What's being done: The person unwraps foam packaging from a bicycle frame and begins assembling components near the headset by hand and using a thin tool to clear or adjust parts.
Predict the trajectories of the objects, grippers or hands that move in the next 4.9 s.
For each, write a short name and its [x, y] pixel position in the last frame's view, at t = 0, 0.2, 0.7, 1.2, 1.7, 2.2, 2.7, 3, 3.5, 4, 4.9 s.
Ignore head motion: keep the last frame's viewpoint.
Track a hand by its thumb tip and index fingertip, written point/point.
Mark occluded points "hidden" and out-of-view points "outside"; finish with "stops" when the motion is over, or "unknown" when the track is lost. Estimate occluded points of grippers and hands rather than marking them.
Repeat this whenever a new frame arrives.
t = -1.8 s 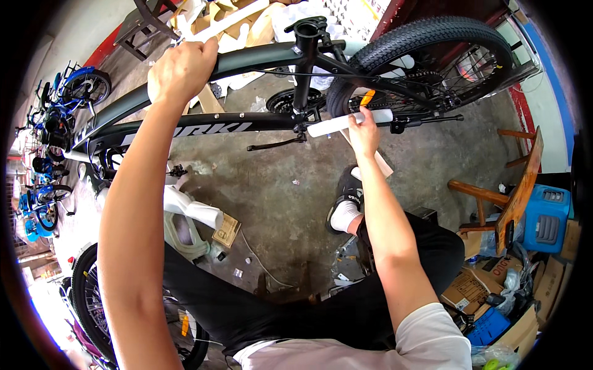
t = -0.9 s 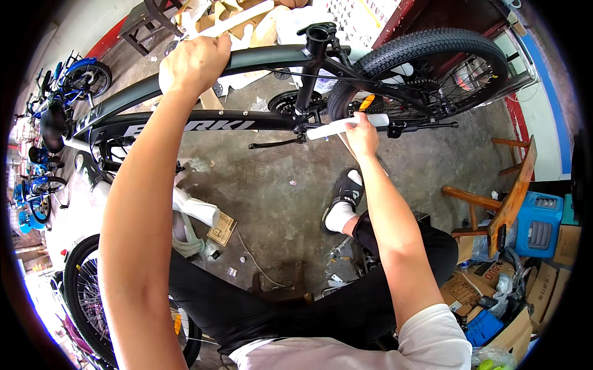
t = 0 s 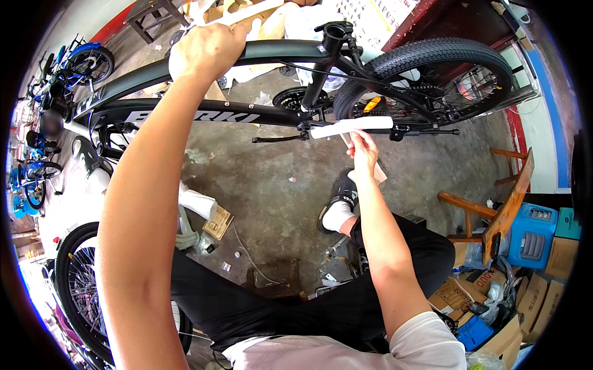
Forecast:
narrow white foam sleeve: [352, 126] [352, 126] [352, 126] [352, 126] [354, 127] [355, 125] [355, 125] [358, 125] [369, 114] [329, 173] [218, 217]
left hand: [242, 25]/[221, 41] [237, 26]/[220, 41] [246, 25]/[220, 41] [235, 27]/[218, 45] [236, 27]/[221, 39] [233, 25]/[218, 35] [233, 27]/[218, 40] [235, 27]/[224, 40] [237, 25]/[222, 41] [250, 33]/[237, 32] [213, 243]/[231, 213]
right hand: [353, 132]/[352, 130] [355, 140]/[353, 138] [355, 146]/[354, 144] [355, 134]/[355, 134] [358, 126]/[357, 124] [375, 132]/[373, 132] [369, 147]/[364, 147] [367, 120]/[369, 122] [379, 110]/[382, 106] [342, 169]/[335, 151] [245, 183]/[242, 178]

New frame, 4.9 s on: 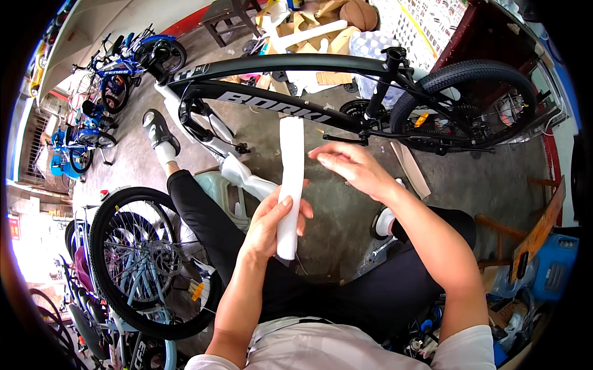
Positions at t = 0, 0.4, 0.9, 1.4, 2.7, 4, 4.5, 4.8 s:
narrow white foam sleeve: [291, 187] [271, 181] [268, 179] [296, 164] [314, 192] [326, 163] [274, 116] outside
left hand: [290, 197]/[305, 183] [267, 185]/[286, 177] [261, 178]/[275, 178] [290, 183]/[281, 172] [317, 220]/[310, 195] [319, 206]/[306, 177] [269, 176]/[263, 163] outside
right hand: [322, 159]/[317, 157] [314, 183]/[307, 197] [317, 186]/[325, 198] [319, 190]/[327, 197] [335, 153]/[338, 165] [315, 171]/[318, 173] [299, 207]/[310, 195] [327, 232]/[333, 218]

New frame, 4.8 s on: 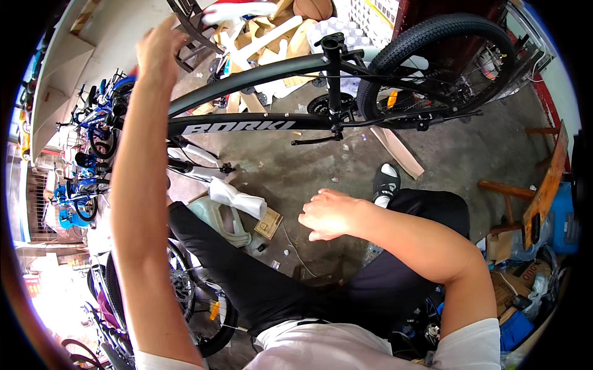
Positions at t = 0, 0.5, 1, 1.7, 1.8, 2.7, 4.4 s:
left hand: [188, 18]/[190, 25] [272, 221]/[267, 204] [276, 237]/[275, 231] [238, 227]/[239, 224] [235, 222]/[236, 219] [238, 208]/[235, 209] [243, 205]/[236, 203]
right hand: [313, 237]/[317, 222] [317, 196]/[319, 177] [261, 212]/[262, 193] [228, 206]/[229, 198] [227, 197]/[227, 189] [249, 210]/[244, 191] [276, 183]/[279, 183]

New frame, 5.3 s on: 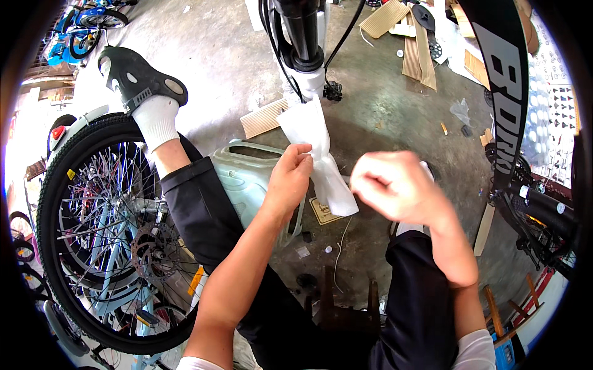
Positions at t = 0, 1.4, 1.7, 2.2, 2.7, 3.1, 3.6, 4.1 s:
wide white foam sheet: [318, 157] [322, 151] [320, 151] [322, 155] [327, 152] [316, 150] [309, 160] [263, 201]
long clear tape strip: [347, 179] [282, 172] [287, 175] [360, 233] hidden hidden hidden hidden
left hand: [310, 158]/[312, 148] [287, 169]/[282, 163] [284, 187]/[273, 175] [318, 186]/[312, 152] [307, 154]/[293, 155] [264, 151]/[258, 156] [273, 165]/[275, 167] [221, 197]/[228, 181]
right hand: [361, 182]/[364, 184] [334, 184]/[336, 165] [332, 185]/[333, 165] [340, 151]/[349, 152] [380, 137]/[373, 145] [396, 139]/[389, 143] [323, 147]/[333, 116] [304, 160]/[311, 127]

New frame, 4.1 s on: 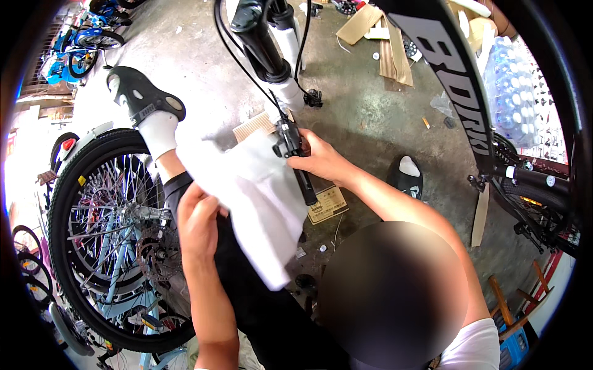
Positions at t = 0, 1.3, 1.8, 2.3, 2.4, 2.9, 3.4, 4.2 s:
wide white foam sheet: [248, 194] [314, 289] [357, 286] [375, 277] [373, 272] [388, 250] [395, 251] [308, 278]
left hand: [214, 196]/[221, 182] [244, 290]/[249, 286] [302, 289]/[288, 287] [350, 271]/[337, 266] [357, 261]/[348, 257] [370, 253]/[352, 223] [409, 284]/[393, 236] [303, 310]/[323, 258]
right hand: [290, 162]/[296, 133] [394, 285]/[367, 245] [395, 328]/[377, 220] [380, 332]/[385, 215] [376, 327]/[383, 216] [391, 290]/[396, 210] [398, 284]/[406, 200] [416, 278]/[369, 233]

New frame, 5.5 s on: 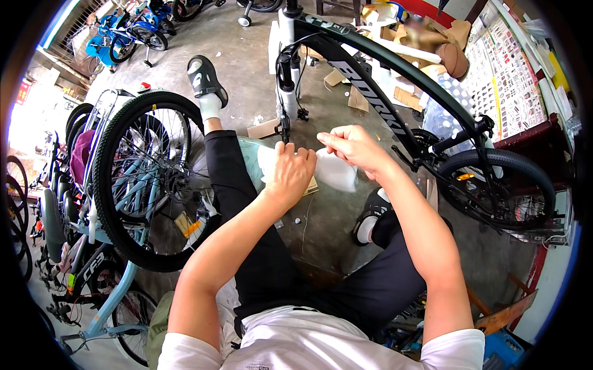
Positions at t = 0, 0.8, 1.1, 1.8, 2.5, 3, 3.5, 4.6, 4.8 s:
wide white foam sheet: [313, 167] [328, 195] [339, 196] [351, 204] [302, 141] [259, 130] [254, 134] [281, 136] [291, 126]
left hand: [304, 166]/[305, 160] [309, 189]/[324, 170] [319, 192]/[335, 176] [332, 205]/[358, 179] [297, 167]/[292, 139] [259, 162]/[272, 142] [246, 164]/[263, 142] [277, 150]/[277, 135] [280, 142]/[269, 124]
right hand: [319, 136]/[330, 153] [329, 128]/[358, 140] [342, 123]/[367, 138] [338, 125]/[366, 142] [344, 127]/[343, 139] [314, 129]/[289, 128] [300, 142]/[288, 164] [316, 152]/[318, 158] [315, 147]/[317, 154]

